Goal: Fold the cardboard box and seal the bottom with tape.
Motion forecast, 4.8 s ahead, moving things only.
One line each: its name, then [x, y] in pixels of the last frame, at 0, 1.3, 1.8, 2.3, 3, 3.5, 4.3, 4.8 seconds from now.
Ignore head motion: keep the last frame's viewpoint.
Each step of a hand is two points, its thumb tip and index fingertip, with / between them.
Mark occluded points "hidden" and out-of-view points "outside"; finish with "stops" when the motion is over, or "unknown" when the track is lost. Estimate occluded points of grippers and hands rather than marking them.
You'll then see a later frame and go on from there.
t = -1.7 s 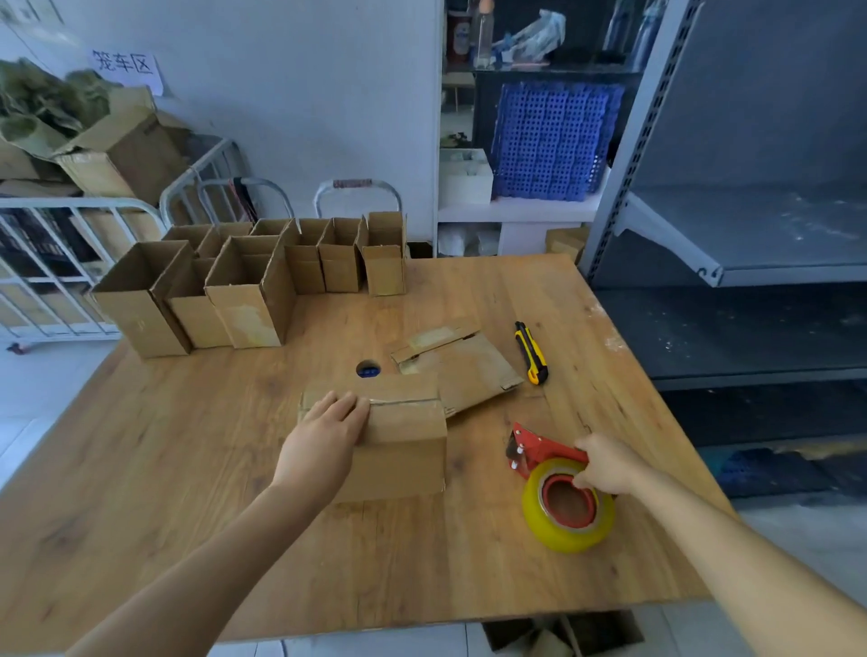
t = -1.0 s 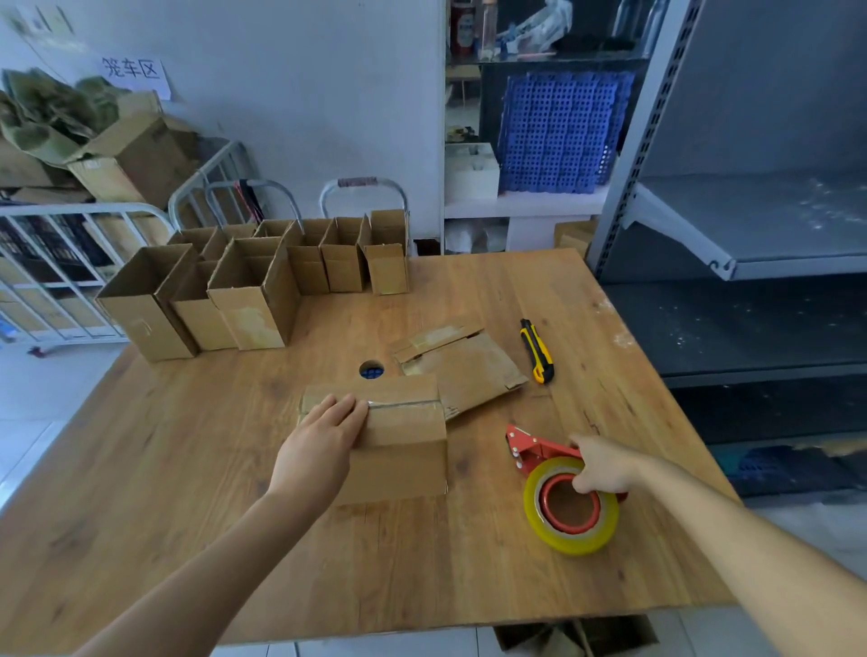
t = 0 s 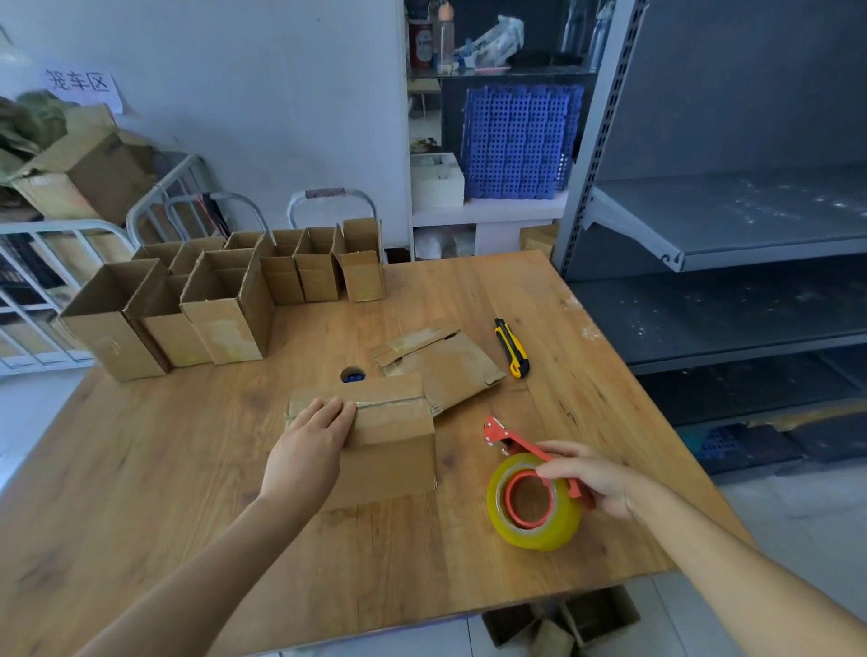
red tape dispenser with yellow roll: [532, 486] [409, 367] [401, 367] [402, 369] [387, 364] [359, 373] [373, 380] [369, 374]
left hand: [317, 455]/[347, 412] [317, 428]/[354, 391] [325, 367]/[349, 372] [333, 381]/[331, 380] [265, 411]/[272, 409] [310, 433]/[260, 399] [261, 408]/[250, 399] [240, 399]/[228, 384]
right hand: [534, 480]/[529, 452] [414, 377]/[379, 346] [416, 377]/[375, 347] [415, 381]/[372, 350] [393, 364]/[352, 340] [369, 380]/[325, 348] [378, 379]/[330, 377] [385, 375]/[330, 364]

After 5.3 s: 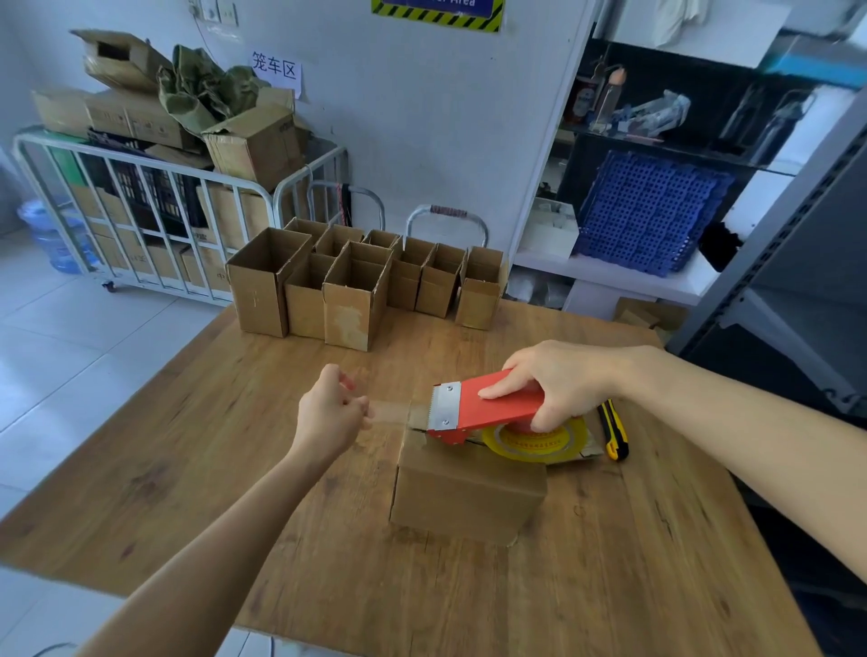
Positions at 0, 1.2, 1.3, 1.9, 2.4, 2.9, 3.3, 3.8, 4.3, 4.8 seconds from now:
red tape dispenser with yellow roll: [511, 417] [502, 422] [501, 421] [498, 423] [502, 423] [534, 426] [565, 433] [581, 444] [598, 461] [605, 469]
left hand: [357, 395]/[352, 384] [381, 429]/[377, 426] [394, 432]/[386, 435] [382, 448]/[378, 446] [463, 484]/[430, 378] [453, 482]/[453, 394] [456, 484]/[455, 399] [455, 483]/[456, 398] [452, 483]/[456, 399] [515, 508]/[515, 400]
right hand: [529, 422]/[474, 392] [507, 425]/[456, 398] [507, 424]/[456, 397] [500, 423]/[452, 396] [498, 423]/[452, 397] [539, 442]/[489, 392] [593, 457]/[523, 398] [594, 455]/[550, 400] [611, 479]/[568, 423] [612, 484]/[577, 428]

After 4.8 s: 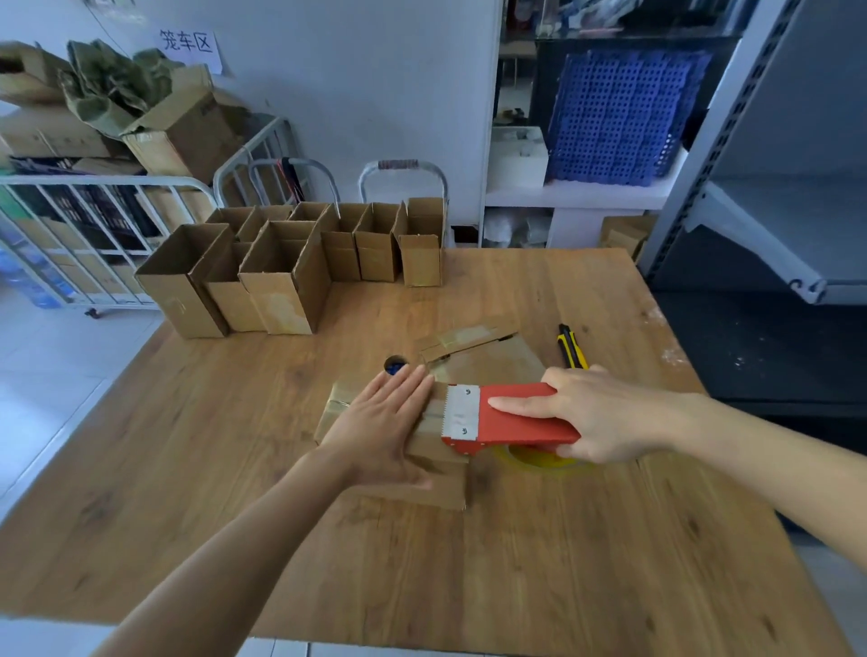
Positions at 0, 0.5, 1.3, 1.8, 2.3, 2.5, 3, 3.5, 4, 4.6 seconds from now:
red tape dispenser with yellow roll: [522, 423] [571, 437] [580, 453] [576, 462] [552, 446] [554, 444] [602, 506] [598, 496] [603, 503] [609, 498]
left hand: [441, 477]/[431, 364] [440, 482]/[436, 369] [477, 426]/[440, 372] [482, 430]/[438, 377] [481, 429]/[446, 389] [481, 430]/[445, 389] [484, 429]/[446, 387] [483, 430]/[445, 390] [485, 427]/[448, 386] [432, 411]/[354, 358]
right hand: [535, 436]/[484, 385] [588, 439]/[534, 391] [589, 488]/[549, 413] [587, 482]/[532, 421] [575, 429]/[498, 421] [578, 421]/[500, 419] [629, 494]/[560, 458] [625, 511]/[581, 458] [621, 502]/[624, 493] [475, 427]/[466, 415]

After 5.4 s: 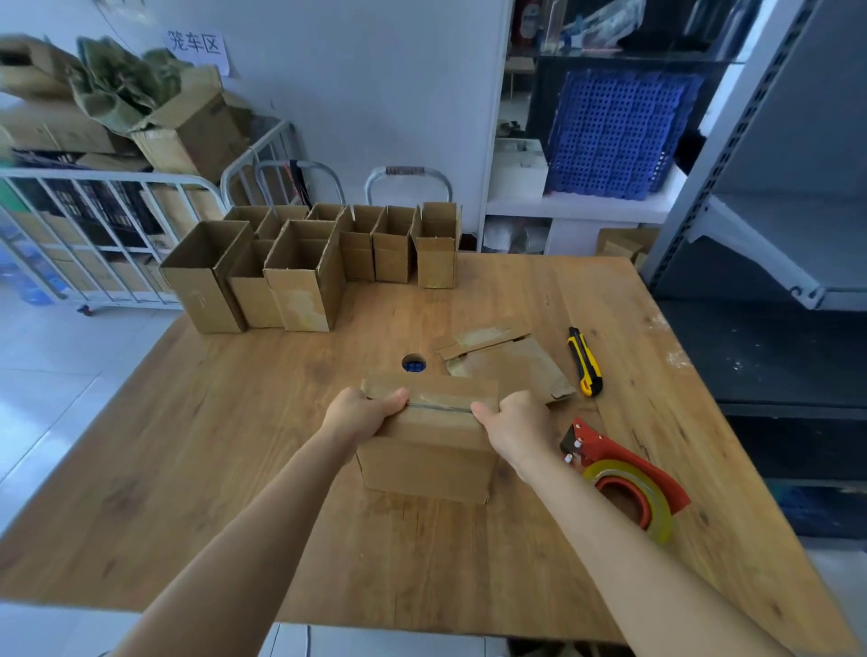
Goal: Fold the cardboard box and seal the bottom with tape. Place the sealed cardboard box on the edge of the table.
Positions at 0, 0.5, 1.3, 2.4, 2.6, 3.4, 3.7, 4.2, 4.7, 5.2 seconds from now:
brown cardboard box: [428, 440] [440, 388] [412, 443] [434, 450] [439, 425] [376, 283] [362, 277] stops
left hand: [410, 388]/[385, 413] [389, 380]/[366, 380] [361, 431]/[339, 434] [400, 424]/[401, 388] [389, 381]/[368, 357] [319, 299]/[317, 265] [307, 292]/[312, 264] [313, 324]/[316, 293] [426, 331]/[428, 300] [475, 372]/[474, 342]
right hand: [480, 399]/[506, 425] [484, 397]/[495, 425] [469, 492]/[466, 494] [477, 450]/[507, 463] [489, 413]/[513, 426] [400, 264]/[401, 274] [386, 259]/[382, 264] [384, 242]/[385, 269] [520, 311]/[524, 334] [542, 374]/[555, 375]

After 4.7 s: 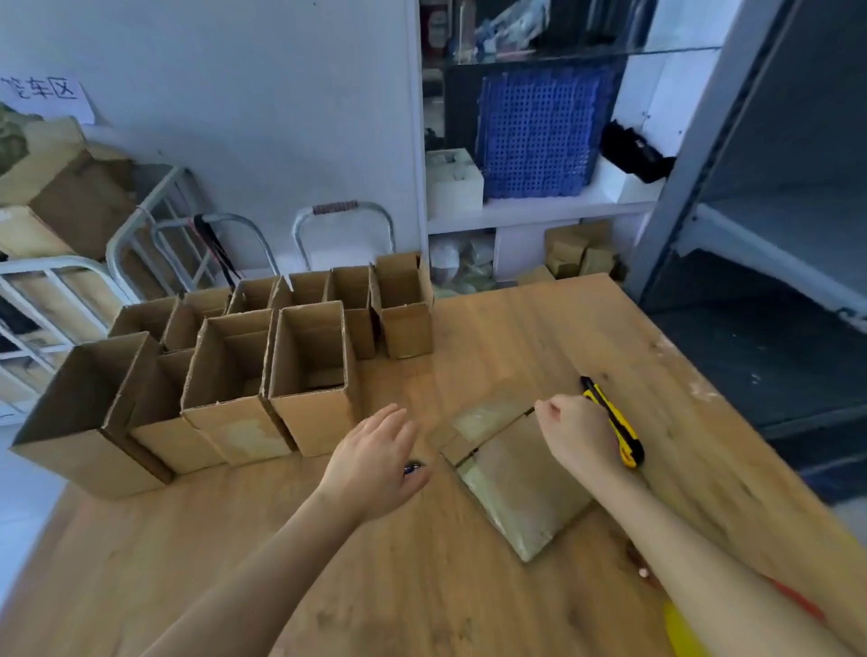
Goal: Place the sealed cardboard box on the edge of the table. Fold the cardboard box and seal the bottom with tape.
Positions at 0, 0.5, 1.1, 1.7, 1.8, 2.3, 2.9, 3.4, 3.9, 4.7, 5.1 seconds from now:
red tape dispenser with yellow roll: [704, 626] [704, 626] [704, 626] [704, 626] [704, 626] [704, 626] [704, 626] [704, 626] [704, 626] [704, 626] [729, 623]
smaller cardboard box with old tape marks: [518, 470] [521, 467] [510, 446] [503, 633] [503, 650] outside [504, 635] outside [497, 647] [500, 649] outside
left hand: [438, 462]/[426, 410] [502, 482]/[487, 435] [499, 505]/[466, 448] outside/[395, 552] outside/[402, 572] outside/[411, 607] outside/[475, 617] outside/[474, 630] outside/[404, 594] outside/[462, 626] outside/[464, 631]
right hand: [546, 399]/[561, 432] [579, 459]/[591, 454] [567, 426]/[552, 415] [566, 635]/[542, 616] outside/[536, 650] [555, 600]/[562, 543] [558, 520]/[560, 536] outside/[559, 646] outside/[573, 547] outside/[544, 603] [723, 605]/[703, 534]

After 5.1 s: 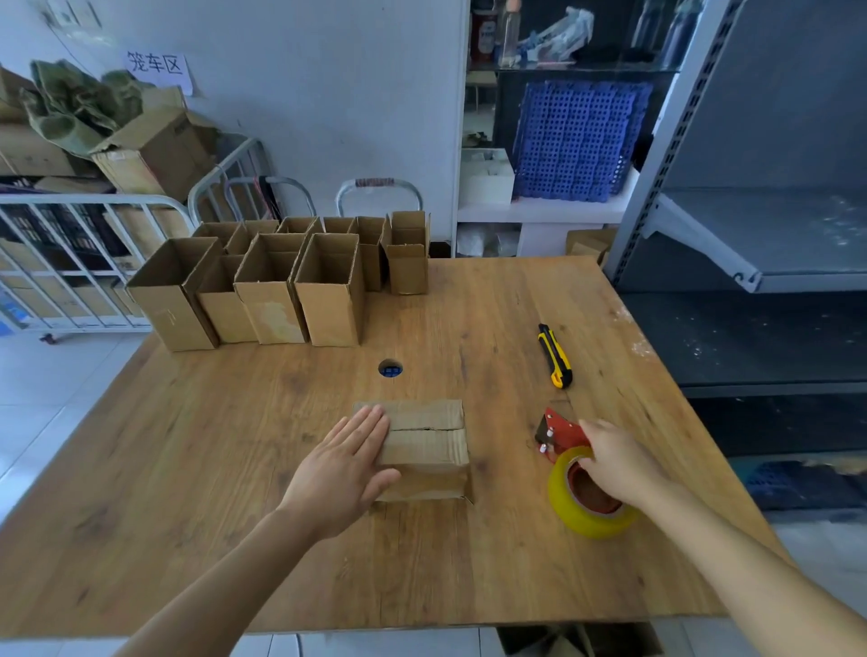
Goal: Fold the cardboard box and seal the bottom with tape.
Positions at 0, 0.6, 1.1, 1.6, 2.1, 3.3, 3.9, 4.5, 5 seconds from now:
red tape dispenser with yellow roll: [587, 475] [588, 477] [572, 425] [449, 378] [442, 417] [456, 421] [454, 425] [439, 427] [427, 420]
left hand: [397, 468]/[385, 407] [400, 470]/[380, 417] [401, 472]/[381, 419] [400, 480]/[387, 405] [384, 494]/[370, 439] [366, 428]/[379, 426] [390, 403]/[408, 410] [357, 404]/[359, 412] [359, 441]/[335, 426]
right hand: [579, 453]/[581, 413] [587, 473]/[598, 452] [581, 412]/[590, 404] [472, 371]/[468, 343] [467, 426]/[441, 383] [460, 435]/[446, 391] [454, 444]/[433, 388] [443, 448]/[420, 378] [427, 433]/[411, 364]

